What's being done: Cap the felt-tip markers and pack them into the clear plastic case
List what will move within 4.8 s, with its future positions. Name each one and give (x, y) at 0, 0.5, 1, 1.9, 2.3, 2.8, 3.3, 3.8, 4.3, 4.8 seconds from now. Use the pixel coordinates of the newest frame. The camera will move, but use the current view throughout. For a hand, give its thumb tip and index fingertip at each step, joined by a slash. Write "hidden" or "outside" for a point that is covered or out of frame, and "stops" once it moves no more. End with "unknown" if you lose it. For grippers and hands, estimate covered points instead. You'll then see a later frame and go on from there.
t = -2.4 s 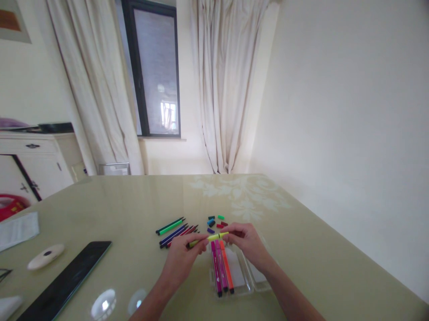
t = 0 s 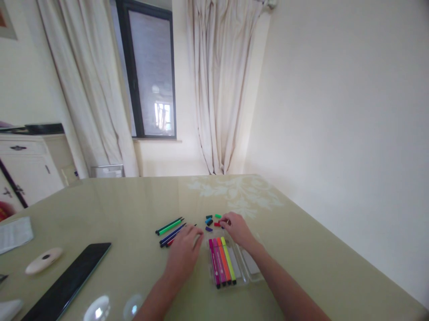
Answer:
bright green marker: (171, 226) (171, 226) (175, 226) (205, 223) (211, 226) (235, 231) (235, 241) (231, 259) stops
bright green marker cap: (218, 217) (218, 216) (223, 222) (222, 222) (222, 225) (235, 214) (231, 222) (225, 238) stops
left hand: (201, 235)/(203, 237) (163, 229)/(166, 229) (165, 229)/(167, 231) (194, 224)/(193, 223) (202, 230)/(200, 229) (234, 271)/(230, 246) (231, 289)/(230, 254) (232, 292)/(232, 264) (231, 290)/(231, 277) (234, 288)/(239, 262)
right hand: (223, 223)/(220, 224) (221, 220)/(217, 220) (221, 221)/(218, 218) (221, 225)/(218, 221) (221, 226)/(218, 224) (234, 214)/(231, 210) (230, 223)/(227, 219) (225, 240)/(221, 237) (226, 242)/(222, 237) (228, 248)/(222, 239)

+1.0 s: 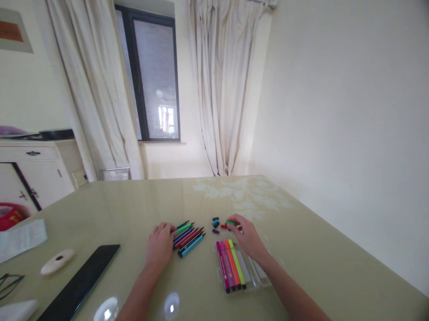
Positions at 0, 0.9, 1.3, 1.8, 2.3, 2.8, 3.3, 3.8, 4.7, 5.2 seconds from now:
bright green marker: (183, 228) (213, 225) (220, 228) (244, 233) (243, 244) (240, 262) stops
bright green marker cap: (231, 224) (231, 224) (230, 227) (244, 215) (239, 223) (233, 240) stops
left hand: (173, 231)/(175, 233) (202, 226)/(201, 225) (210, 233)/(207, 231) (244, 275)/(238, 249) (241, 294)/(238, 257) (242, 296)/(241, 267) (240, 294)/(240, 281) (244, 293)/(248, 265) (239, 287)/(248, 265) (245, 279)/(245, 268)
right hand: (229, 223)/(225, 220) (228, 227)/(225, 223) (229, 228)/(226, 226) (242, 215)/(239, 212) (237, 225)/(234, 221) (232, 243)/(229, 239) (234, 245)/(230, 239) (236, 250)/(230, 241) stops

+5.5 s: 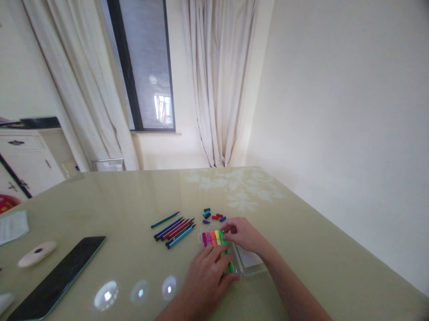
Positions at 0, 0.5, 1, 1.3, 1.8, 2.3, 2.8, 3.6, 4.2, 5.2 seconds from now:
red marker: (175, 229) (175, 229) (175, 229) (175, 229) (175, 229) (175, 229) (175, 229) (176, 219) (198, 223) (238, 235)
red marker cap: (215, 218) (215, 218) (215, 218) (215, 218) (215, 218) (215, 217) (219, 218) (214, 225) (218, 217) (236, 215)
left hand: (236, 277)/(234, 258) (236, 278)/(234, 257) (236, 285)/(234, 261) (236, 280)/(236, 261) (234, 286)/(237, 250) (223, 259)/(224, 238) (172, 226)/(175, 229) (170, 221)/(172, 225) (194, 225)/(198, 226) (235, 288)/(236, 249)
right hand: (224, 238)/(219, 233) (223, 229)/(220, 231) (224, 243)/(219, 231) (224, 233)/(221, 228) (229, 221)/(225, 220) (216, 216)/(215, 217) (219, 218)/(217, 219) (215, 224)/(211, 224) (219, 218)/(217, 216) (234, 213)/(230, 208)

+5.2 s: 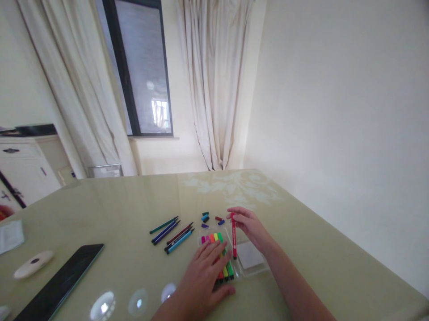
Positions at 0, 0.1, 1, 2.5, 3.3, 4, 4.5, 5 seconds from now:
red marker: (235, 238) (240, 243) (224, 248) stops
red marker cap: (233, 218) (235, 225) (219, 235) stops
dark blue marker: (165, 231) (165, 231) (165, 231) (170, 226) (196, 229) (205, 227) (210, 229) (237, 244)
dark blue marker cap: (221, 222) (221, 222) (221, 222) (218, 223) (212, 227) (220, 218) (222, 216) (232, 227)
left hand: (233, 291)/(234, 252) (229, 288)/(234, 255) (220, 261)/(223, 243) (167, 227)/(165, 230) (197, 234)/(198, 231) (202, 235)/(203, 226) (204, 240)/(208, 229) (225, 280)/(233, 255)
right hand: (231, 216)/(227, 211) (232, 220)/(227, 216) (229, 223)/(224, 223) (218, 223)/(216, 226) (210, 229)/(208, 226) (222, 223)/(222, 217) (222, 216)/(218, 211) (228, 223)/(229, 222)

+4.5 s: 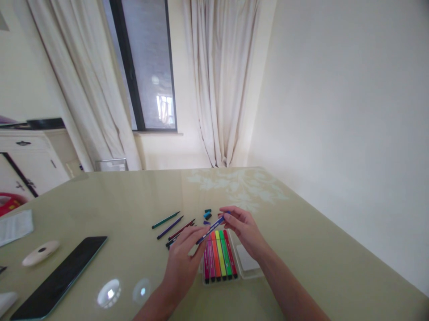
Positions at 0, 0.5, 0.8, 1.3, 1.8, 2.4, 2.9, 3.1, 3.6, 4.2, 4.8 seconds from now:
dark blue marker: (212, 228) (241, 244) (233, 246) (232, 248) (231, 251) stops
dark blue marker cap: (226, 215) (236, 225) (229, 229) (228, 231) stops
purple marker: (170, 227) (170, 227) (170, 227) (170, 227) (170, 227) (177, 221) (182, 217) (185, 216) (203, 230) stops
purple marker cap: (207, 223) (207, 223) (207, 223) (207, 223) (207, 223) (207, 223) (216, 220) (220, 219) (231, 215) (225, 222) (223, 220)
left hand: (206, 238)/(211, 226) (227, 279)/(236, 254) (224, 280)/(246, 266) (233, 277)/(245, 264) (232, 277)/(242, 263) (174, 221)/(176, 222) (177, 222)/(178, 222) (180, 221)/(184, 217) (202, 235)/(206, 229) (202, 236)/(207, 226) (203, 235)/(204, 229)
right hand: (226, 214)/(221, 209) (232, 222)/(232, 221) (228, 231)/(227, 228) (228, 233)/(226, 232) (229, 233)/(226, 230) (206, 218)/(205, 218) (208, 214)/(207, 215) (206, 213)/(206, 213) (228, 218)/(225, 217) (226, 223)/(223, 220) (227, 221)/(224, 218)

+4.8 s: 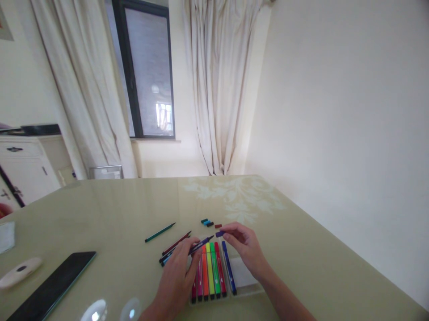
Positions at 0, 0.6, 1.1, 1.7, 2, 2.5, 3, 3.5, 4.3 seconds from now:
purple marker: (201, 244) (205, 247) (206, 250) (235, 264) (232, 261) (232, 265) (232, 267) stops
purple marker cap: (220, 234) (216, 241) (216, 242) (232, 241) (230, 239) (227, 242) stops
light blue marker: (166, 261) (166, 261) (166, 261) (166, 261) (166, 261) (166, 261) (166, 261) (166, 261) (180, 243)
left hand: (199, 249)/(200, 242) (201, 251)/(205, 244) (205, 253)/(211, 246) (227, 297)/(238, 272) (226, 297)/(235, 269) (224, 292)/(237, 276) (229, 291)/(239, 278) (231, 293)/(240, 277) (182, 243)/(185, 244)
right hand: (224, 234)/(221, 230) (220, 241)/(217, 237) (218, 241)/(217, 238) (229, 233)/(226, 234) (229, 234)/(227, 231) (227, 240)/(224, 239) (227, 245)/(224, 242) (228, 255)/(224, 242) (206, 223)/(205, 222)

